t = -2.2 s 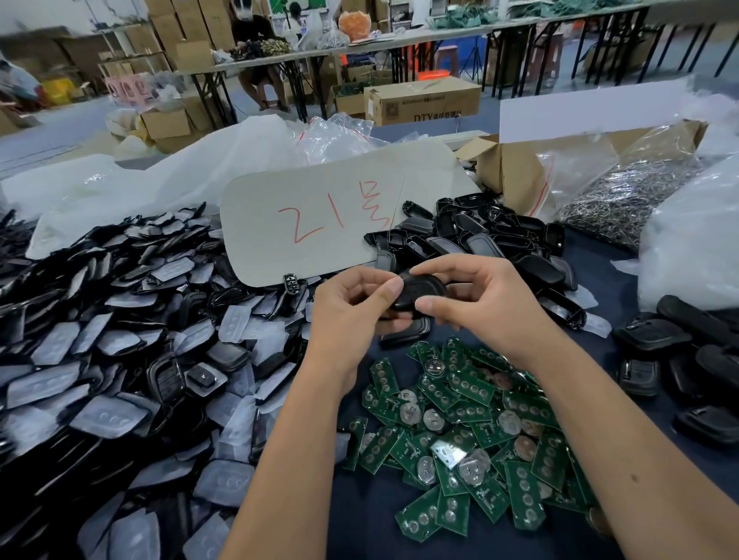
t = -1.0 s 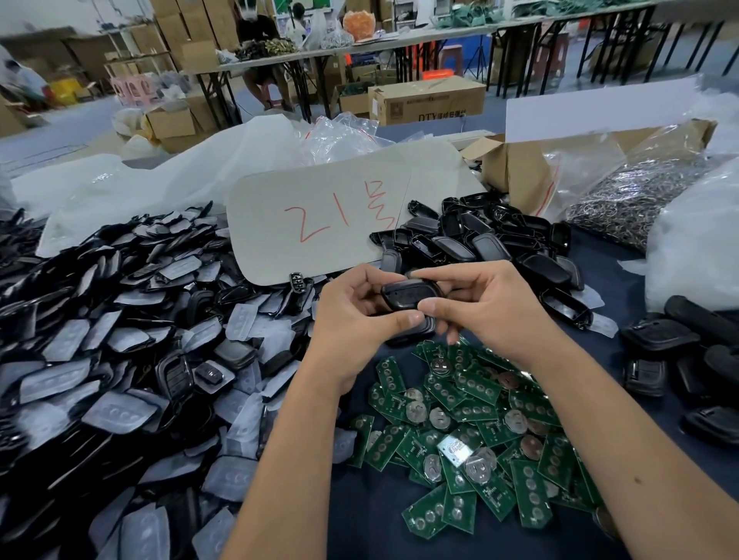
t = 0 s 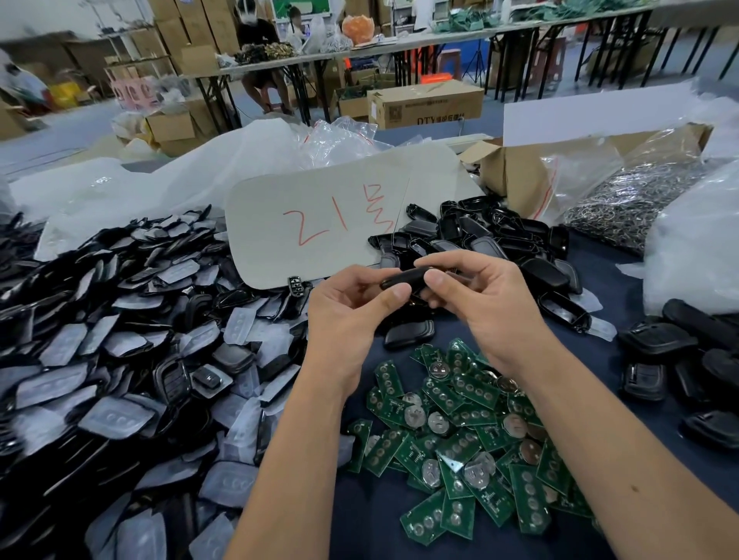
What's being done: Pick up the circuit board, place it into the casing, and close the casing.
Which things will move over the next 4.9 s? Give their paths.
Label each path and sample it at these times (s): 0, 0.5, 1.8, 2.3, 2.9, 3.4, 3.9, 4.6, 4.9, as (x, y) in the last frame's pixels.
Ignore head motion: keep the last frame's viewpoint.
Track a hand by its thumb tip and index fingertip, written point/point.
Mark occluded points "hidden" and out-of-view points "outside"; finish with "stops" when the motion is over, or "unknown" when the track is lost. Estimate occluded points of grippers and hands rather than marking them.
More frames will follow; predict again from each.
black key fob cover with translucent pad: (408, 277) (414, 284) (445, 293) (447, 296) (429, 305) (425, 303) (430, 290) (417, 291) (417, 295)
black casing half with green board: (409, 284) (415, 290) (398, 307) (407, 334) (409, 349) stops
left hand: (408, 292)/(401, 274) (407, 301)/(400, 284) (398, 316)/(402, 285) (413, 316)/(417, 305) (408, 293)/(404, 293) (413, 298)/(398, 280) (411, 285)/(416, 282) (405, 288)/(406, 277) (406, 287)/(413, 273)
right hand: (426, 278)/(419, 265) (420, 299)/(425, 281) (444, 271)/(426, 287) (446, 282)/(432, 291) (423, 291)/(410, 283) (424, 292)/(401, 276) (435, 292)/(410, 275) (426, 283)/(415, 287) (415, 296)/(412, 296)

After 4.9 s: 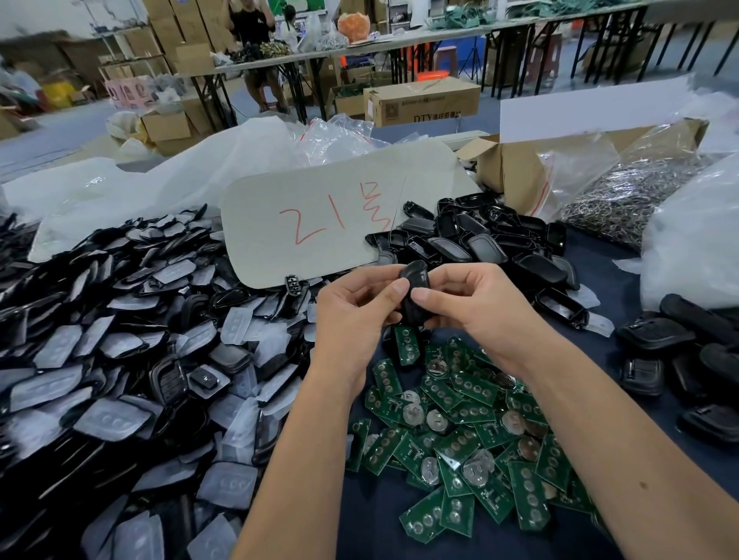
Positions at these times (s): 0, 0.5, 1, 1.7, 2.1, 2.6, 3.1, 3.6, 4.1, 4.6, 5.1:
black key fob cover with translucent pad: (415, 292) (413, 285) (421, 294) (430, 275) (427, 275) (420, 276) (416, 284) (405, 270) (409, 280) (409, 284) (425, 280)
left hand: (404, 285)/(411, 271) (385, 263)/(404, 287) (410, 296)/(406, 292) (413, 276)/(407, 280) (417, 279)/(413, 281) (406, 278)/(404, 275) (400, 283)/(397, 280) (380, 264)/(393, 270) (405, 287)/(404, 278) (404, 284)/(403, 283) (421, 299)/(425, 276)
right hand: (413, 294)/(409, 293) (427, 280)/(419, 282) (428, 269)/(420, 266) (444, 258)/(438, 257) (441, 259)/(436, 259) (435, 263)/(423, 260) (437, 272)/(421, 256) (416, 276)/(412, 276) (426, 285)/(411, 274) (427, 284)/(421, 266) (411, 279)/(410, 264)

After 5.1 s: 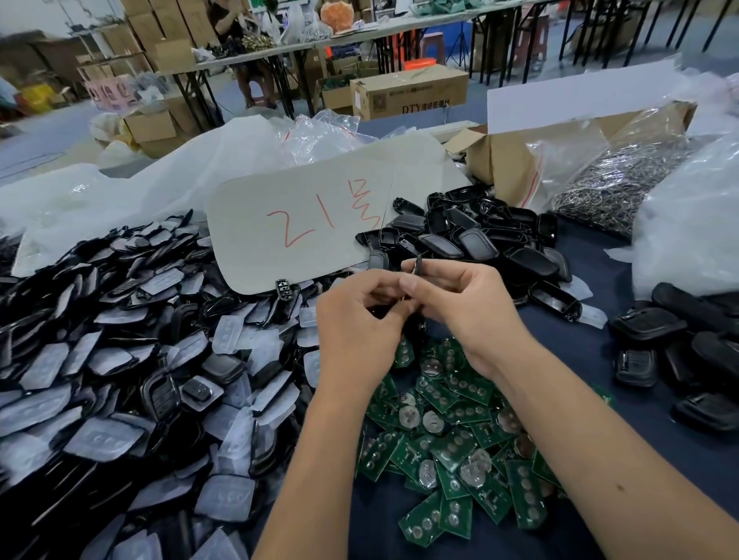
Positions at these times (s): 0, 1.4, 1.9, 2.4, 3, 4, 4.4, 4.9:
black key fob cover with translucent pad: (416, 281) (415, 294) (415, 297) (408, 296) (414, 289) (389, 285) (388, 294) (426, 299)
black casing half with green board: (403, 352) (377, 297) (379, 296) (400, 299) (409, 301) (388, 294) (387, 303) (426, 308)
left hand: (413, 300)/(416, 278) (380, 300)/(367, 277) (381, 302)/(366, 276) (402, 300)/(393, 298) (418, 312)/(413, 301) (410, 309)/(388, 296) (408, 316)/(394, 294) (447, 311)/(398, 292)
right hand: (402, 281)/(401, 265) (426, 279)/(407, 275) (425, 284)/(408, 283) (416, 288)/(411, 286) (403, 279)/(421, 296) (407, 288)/(403, 296) (410, 284)/(421, 309) (441, 291)/(457, 316)

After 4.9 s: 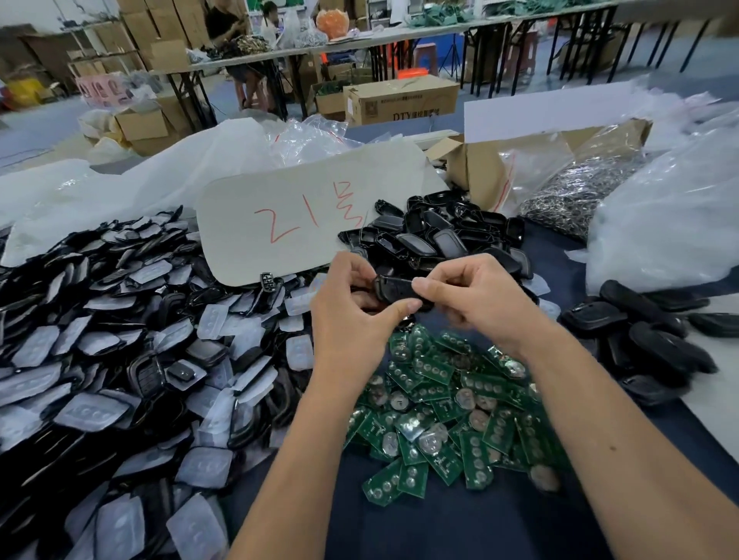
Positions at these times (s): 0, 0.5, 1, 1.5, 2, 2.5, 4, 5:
black key fob cover with translucent pad: (401, 290) (609, 290) (631, 300) stops
black casing half with green board: (400, 298) (609, 296) (631, 306) stops
black key fob casing half: (482, 290) (482, 290) (477, 287) (472, 285) (329, 306) (305, 303) (347, 299) (316, 294)
green circuit board: hidden hidden hidden hidden (400, 343) (375, 284) (372, 289) (359, 281)
left hand: (418, 300)/(373, 282) (620, 292)/(595, 290) (467, 285)/(477, 278) (423, 274)/(414, 280) (326, 287)/(328, 283) (321, 284)/(343, 266) (350, 302)/(366, 281) (361, 290)/(350, 280)
right hand: (412, 281)/(427, 306) (628, 269)/(627, 277) (516, 302)/(519, 278) (423, 290)/(429, 265) (391, 339)/(403, 329) (376, 284)/(391, 292) (374, 282)/(387, 285) (370, 280)/(376, 275)

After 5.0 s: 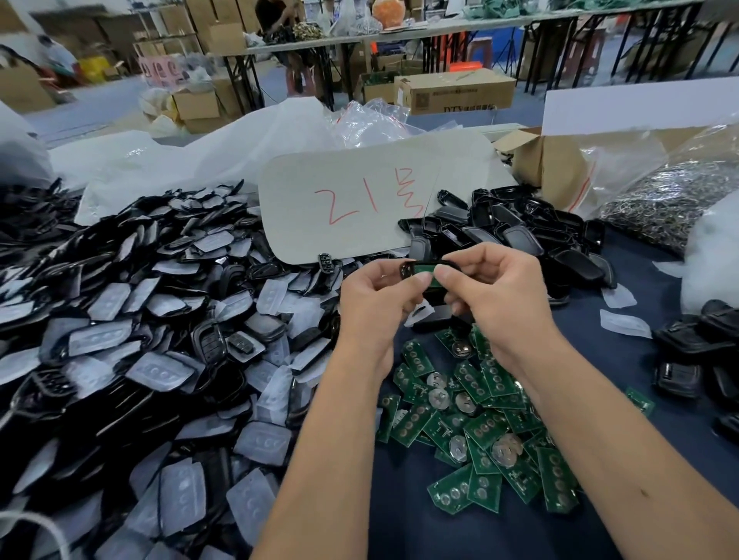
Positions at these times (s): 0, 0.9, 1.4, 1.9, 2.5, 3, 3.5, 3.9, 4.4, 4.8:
black key fob casing half: (423, 275) (150, 274) (222, 251) (435, 289) (439, 293) (433, 282) (431, 287) (415, 281) (417, 281) (423, 279)
green circuit board: (425, 271) (179, 273) (223, 247) hidden hidden hidden (431, 284) (416, 280) (419, 280) (423, 279)
black key fob cover with translucent pad: hidden hidden (299, 265) (450, 258) (449, 275) (454, 258) (473, 264) (457, 277) stops
left hand: (426, 280)/(415, 270) (150, 273)/(155, 262) (226, 255)/(217, 224) (439, 267)/(452, 270) (439, 278)/(451, 288) (440, 276)/(441, 285) (424, 284)/(445, 265) (418, 287)/(403, 266) (422, 289)/(408, 268) (427, 284)/(414, 255)
right hand: (437, 272)/(445, 266) (241, 303)/(246, 310) (307, 277)/(300, 287) (457, 270)/(458, 260) (462, 272)/(471, 258) (445, 261)/(461, 251) (485, 255)/(473, 247) (471, 266)/(451, 258) (468, 270)/(451, 262) (465, 270)/(451, 265)

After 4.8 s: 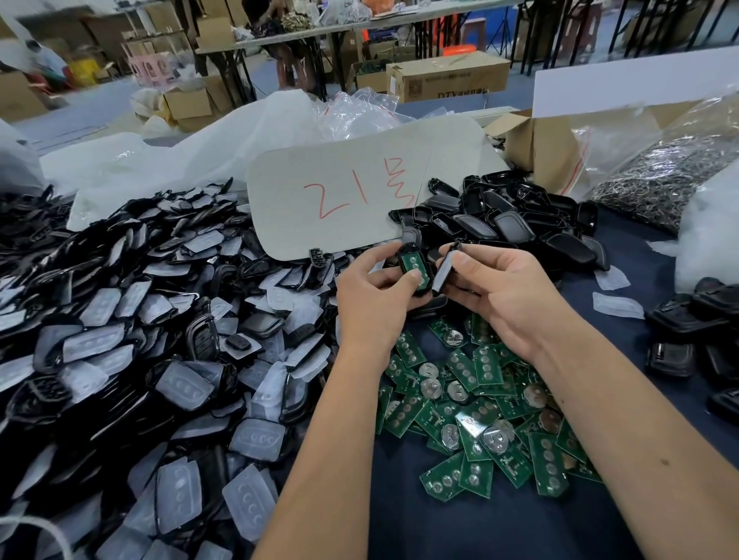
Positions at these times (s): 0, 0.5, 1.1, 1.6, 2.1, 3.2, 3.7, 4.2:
black key fob casing half: (413, 269) (438, 282) (443, 276) (449, 279) (451, 281) (439, 274) (436, 279) (439, 273)
left hand: (417, 274)/(403, 246) (434, 276)/(440, 269) (446, 288)/(447, 273) (448, 291)/(454, 281) (444, 286)/(445, 275) (435, 289)/(430, 271) (427, 287)/(424, 275) (423, 281)/(422, 272)
right hand: (455, 258)/(441, 254) (445, 259)/(446, 254) (435, 259)/(451, 262) (448, 263)/(440, 263) (448, 260)/(446, 265) (449, 275)/(443, 256) (444, 279)/(437, 265) (441, 277)/(440, 262)

